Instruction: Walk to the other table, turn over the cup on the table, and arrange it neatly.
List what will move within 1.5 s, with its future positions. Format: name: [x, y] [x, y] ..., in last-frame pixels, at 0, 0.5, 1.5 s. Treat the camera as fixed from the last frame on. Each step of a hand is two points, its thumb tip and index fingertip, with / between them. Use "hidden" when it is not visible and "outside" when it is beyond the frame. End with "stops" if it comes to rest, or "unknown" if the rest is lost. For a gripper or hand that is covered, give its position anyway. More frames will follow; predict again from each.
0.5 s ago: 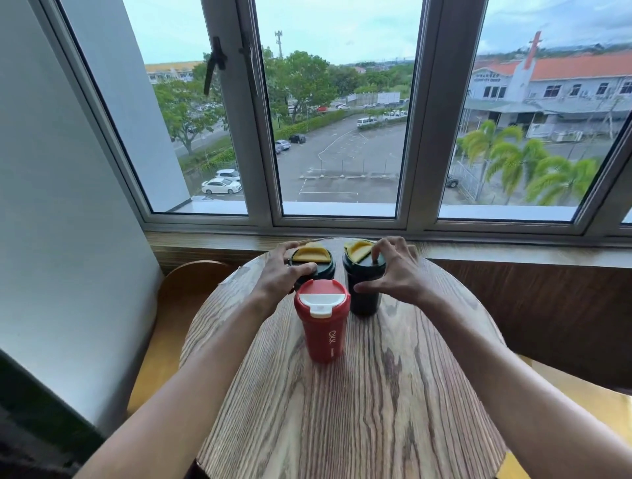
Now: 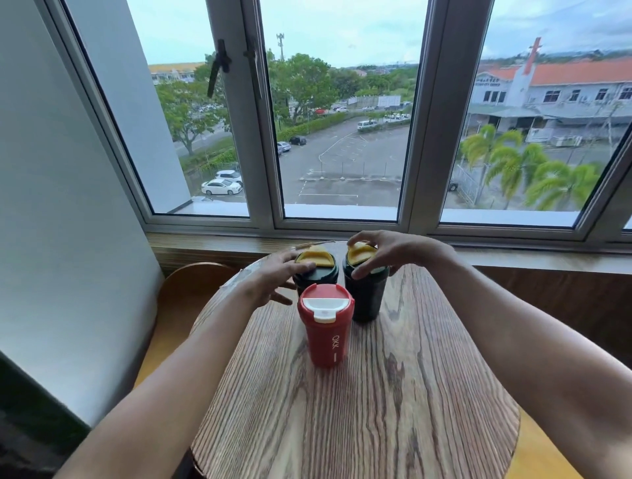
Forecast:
black tumbler with yellow lid flap: [315, 273] [314, 272] [302, 279]
right hand: [354, 276]/[346, 246] [364, 266]/[357, 248] [349, 269]/[352, 255]

